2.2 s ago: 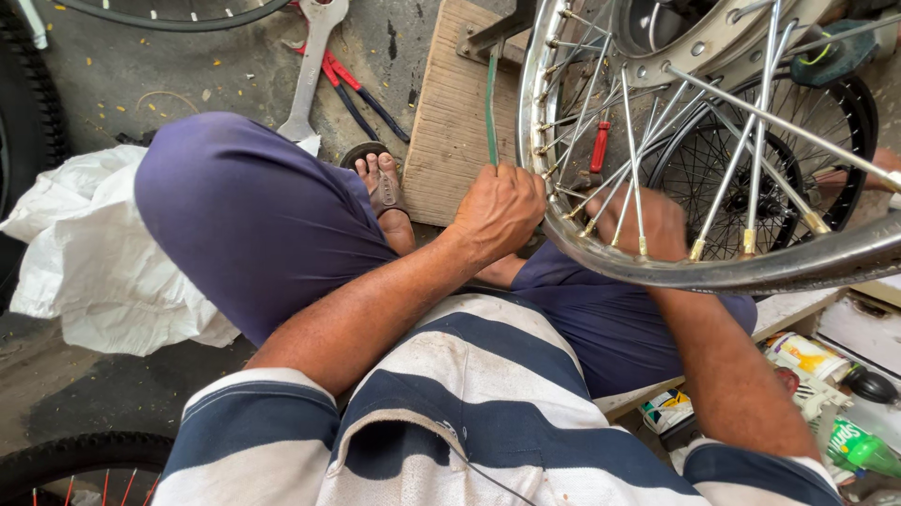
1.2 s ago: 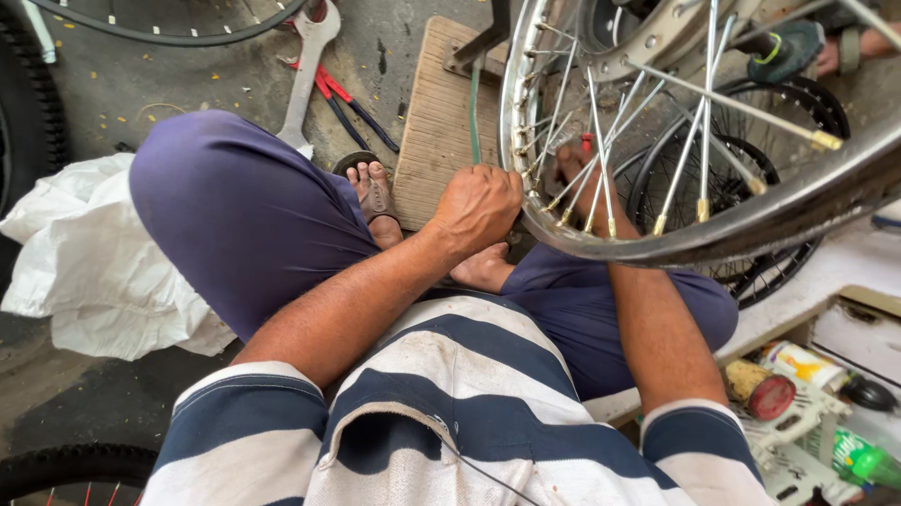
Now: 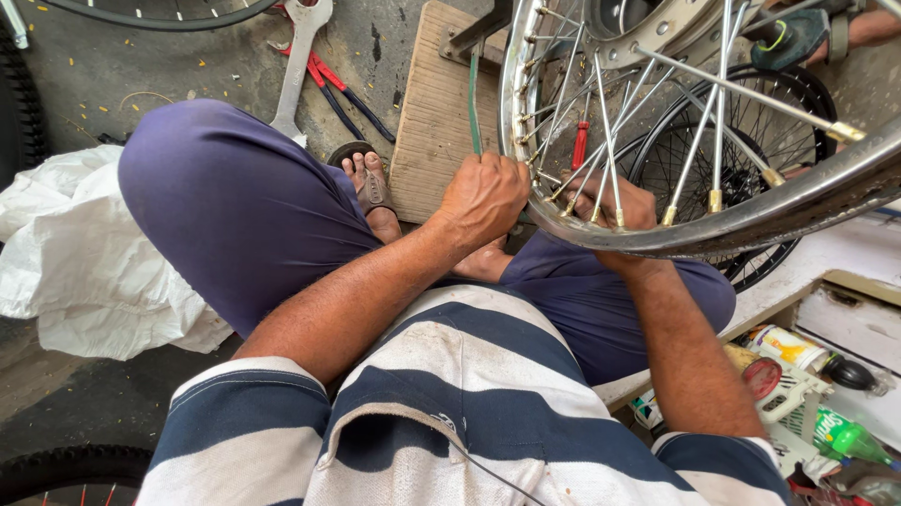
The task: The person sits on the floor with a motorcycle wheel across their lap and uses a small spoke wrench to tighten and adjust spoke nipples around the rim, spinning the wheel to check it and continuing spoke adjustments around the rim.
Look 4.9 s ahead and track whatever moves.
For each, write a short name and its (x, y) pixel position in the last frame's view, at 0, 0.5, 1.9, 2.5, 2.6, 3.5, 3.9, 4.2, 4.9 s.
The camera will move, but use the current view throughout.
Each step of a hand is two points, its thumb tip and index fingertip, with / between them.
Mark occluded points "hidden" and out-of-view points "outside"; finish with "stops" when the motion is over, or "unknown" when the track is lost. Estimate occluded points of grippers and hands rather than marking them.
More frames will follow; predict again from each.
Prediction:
small metal spoke wrench: (555, 181) (552, 183) (587, 179) (554, 157) (555, 161) (560, 187) (559, 190) (561, 195) (551, 156)
left hand: (509, 184)/(502, 181) (512, 188)/(503, 185) (510, 179)/(508, 160) (509, 184)/(509, 170) (510, 188)/(514, 160) (507, 182)/(507, 163) (510, 182)/(511, 161) (512, 187)/(512, 171) (512, 189)/(513, 170)
right hand: (569, 198)/(572, 185) (571, 176)/(578, 177) (606, 188)/(608, 175) (572, 141)/(565, 136) (569, 125)/(562, 123) (587, 183)/(574, 182) (592, 195)/(589, 199) (610, 172)/(584, 187) (557, 134)/(566, 148)

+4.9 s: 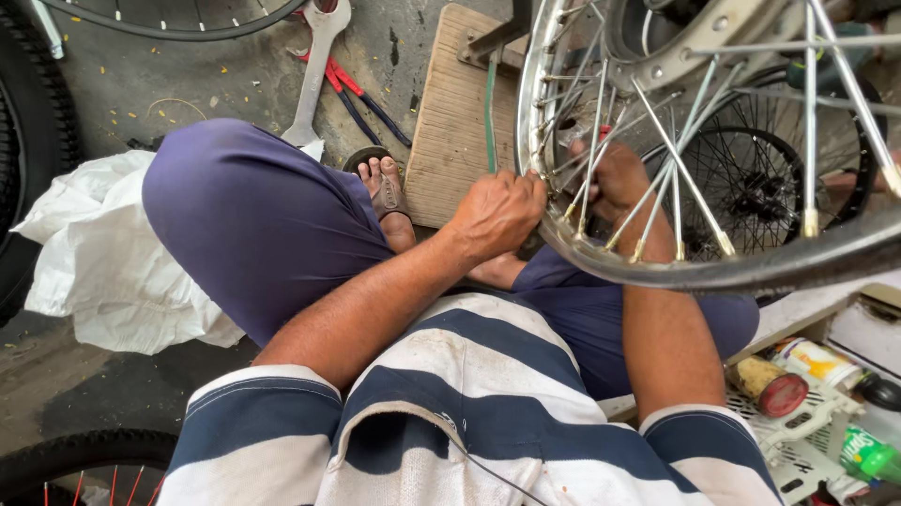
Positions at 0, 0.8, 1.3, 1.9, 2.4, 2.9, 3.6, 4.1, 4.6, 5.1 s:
small metal spoke wrench: (570, 164) (576, 204) (578, 206) (579, 165) (571, 185) (568, 177) (568, 187) stops
right hand: (577, 142)/(586, 156) (605, 210)/(605, 211) (633, 168)/(607, 182) (619, 147)/(609, 155) (584, 200)/(589, 190) (598, 178)/(601, 178) (581, 195)/(587, 181) (578, 119)/(573, 125) (572, 153)/(580, 162) (570, 185)/(570, 196)

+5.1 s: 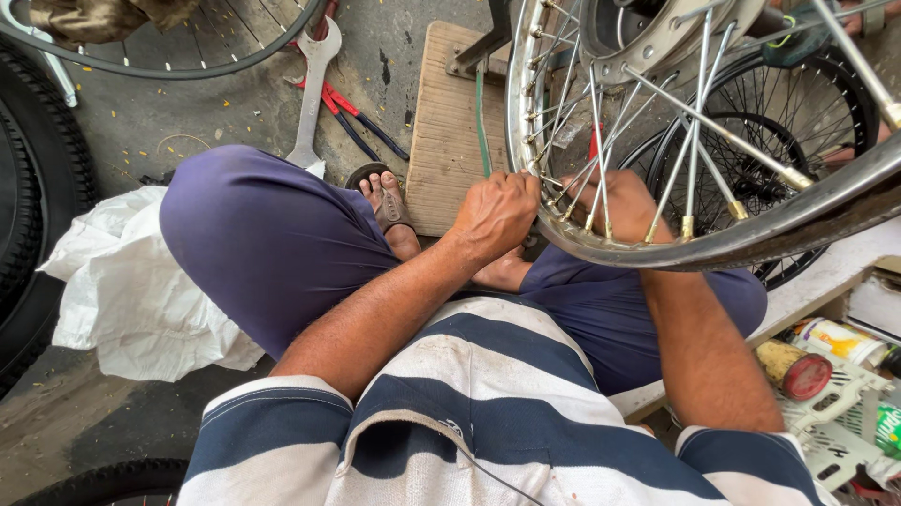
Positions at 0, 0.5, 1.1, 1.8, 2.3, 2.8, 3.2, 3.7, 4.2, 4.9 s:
chrome spoked motorcycle wheel: (693, 105) (690, 85) (865, 111) (506, 55) (588, 77) (699, 91) (533, 73) (551, 76) stops
left hand: (521, 196)/(520, 188) (511, 193)/(512, 178) (786, 240)/(812, 47) (467, 216)/(452, 160) (541, 162)/(533, 87) (638, 101)/outside (484, 198)/(480, 160) (497, 224)/(480, 181) (511, 238)/(495, 189) (525, 247)/(534, 230)
right hand: (566, 182)/(568, 193) (557, 163)/(553, 163) (561, 128)/(556, 110) (520, 91)/(552, 45) (520, 88)/(552, 47) (524, 85)/(554, 44) (522, 88)/(555, 47) (521, 84)/(547, 52) stops

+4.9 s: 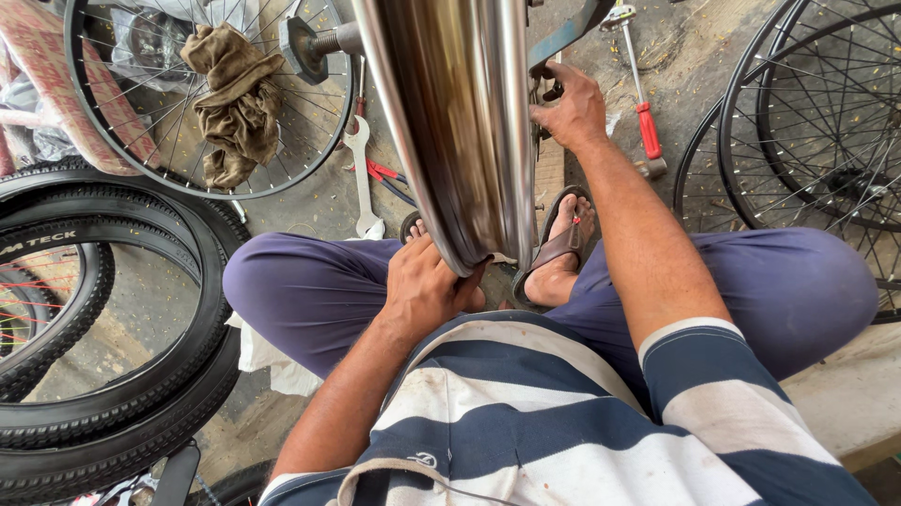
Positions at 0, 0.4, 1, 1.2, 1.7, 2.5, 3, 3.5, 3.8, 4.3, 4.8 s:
chrome spoked motorcycle wheel: (453, 112) (457, 112) (455, 112) (455, 112) (464, 114) (637, 41) (521, 78) (573, 75) (546, 79) (652, 65) (640, 66)
small metal spoke wrench: hidden hidden hidden hidden hidden hidden (600, 90) (537, 187) (575, 185) (627, 183) hidden
left hand: (484, 268)/(479, 251) (485, 268)/(478, 255) (488, 271)/(481, 257) (490, 272)/(478, 257) (492, 274)/(479, 255) (447, 146)/(439, 133) (478, 80)/(460, 65) (480, 84)/(464, 74) stops
right hand: (517, 104)/(533, 69) (517, 100)/(534, 66) (519, 104)/(533, 68) (517, 103)/(533, 66) (519, 93)/(535, 69) (568, 94)/(577, 77) (648, 198)/(670, 146) (518, 273)/(539, 223) (637, 251)/(662, 205) (593, 241)/(623, 210) (578, 253)/(597, 220)

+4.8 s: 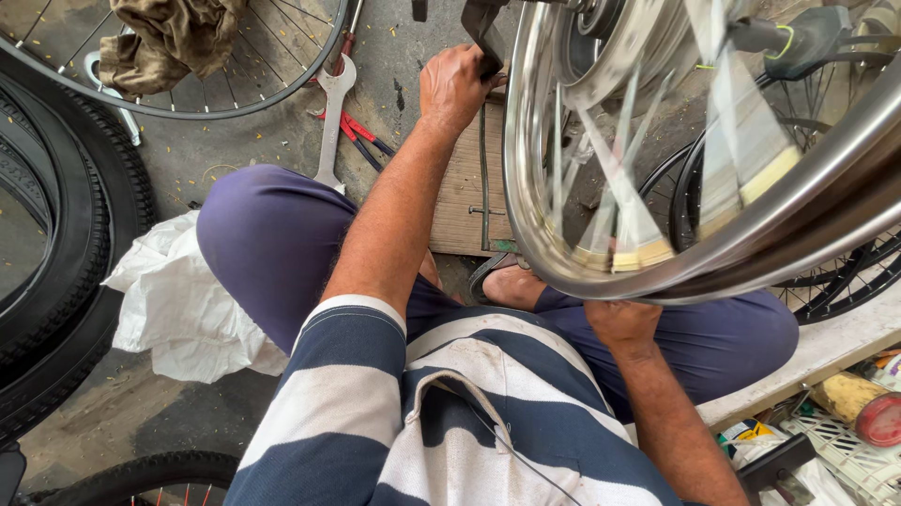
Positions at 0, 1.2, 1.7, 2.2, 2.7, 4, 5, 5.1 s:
small metal spoke wrench: hidden (618, 239) hidden hidden hidden (571, 209) (559, 217) (560, 218)
left hand: (507, 73)/(490, 58) (507, 71)/(490, 58) (508, 71)/(489, 57) (508, 70)/(491, 55) (496, 63)/(486, 48) (527, 246)/(531, 212) (520, 239)/(526, 204) (521, 239)/(526, 206)
right hand: (584, 271)/(608, 244) (580, 284)/(594, 263) (565, 270)/(578, 243) (660, 296)/(673, 265) outside/(851, 196) (589, 213)/(576, 209) (574, 238)/(571, 212) (573, 235)/(570, 211)

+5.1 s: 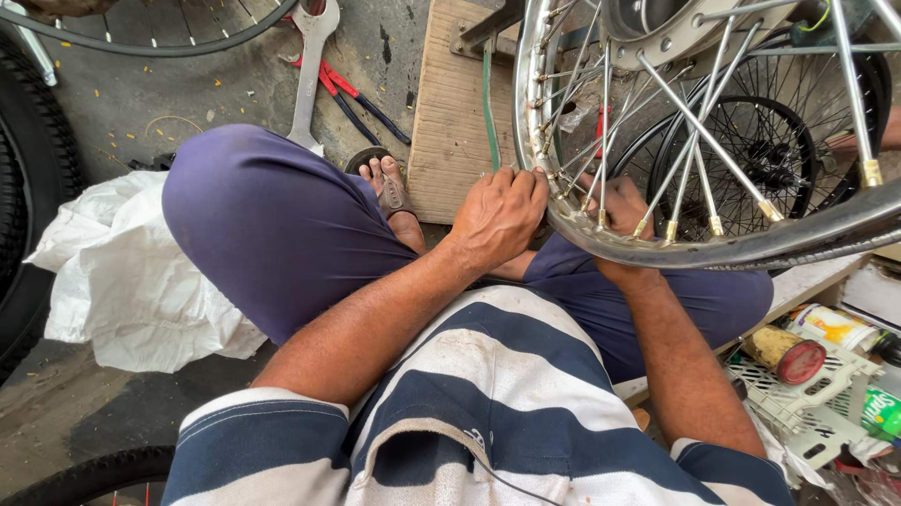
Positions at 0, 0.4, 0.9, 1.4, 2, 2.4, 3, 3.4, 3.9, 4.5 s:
chrome spoked motorcycle wheel: (701, 98) (697, 101) (700, 108) (718, 91) (693, 105) (689, 117) (696, 109) (701, 94) stops
small metal spoke wrench: (572, 184) (566, 180) hidden hidden hidden (564, 142) (589, 129) (558, 148) (572, 162) (589, 180)
left hand: (529, 206)/(535, 171) (537, 211)/(537, 186) (540, 217)/(537, 205) (614, 175)/(568, 127) (580, 197)/(570, 132) (572, 191)/(570, 127) (579, 192)/(575, 125) (531, 138)/(519, 120) (617, 150)/(560, 59) (594, 112)/(572, 69)
right hand: (584, 201)/(582, 176) (573, 176)/(576, 186) (583, 152)/(577, 149) (567, 164)/(561, 147) (583, 133)/(576, 137) (579, 117)/(575, 123) (578, 100)/(573, 112) (552, 114)/(550, 137) (610, 172)/(604, 165) (592, 187)/(594, 175)

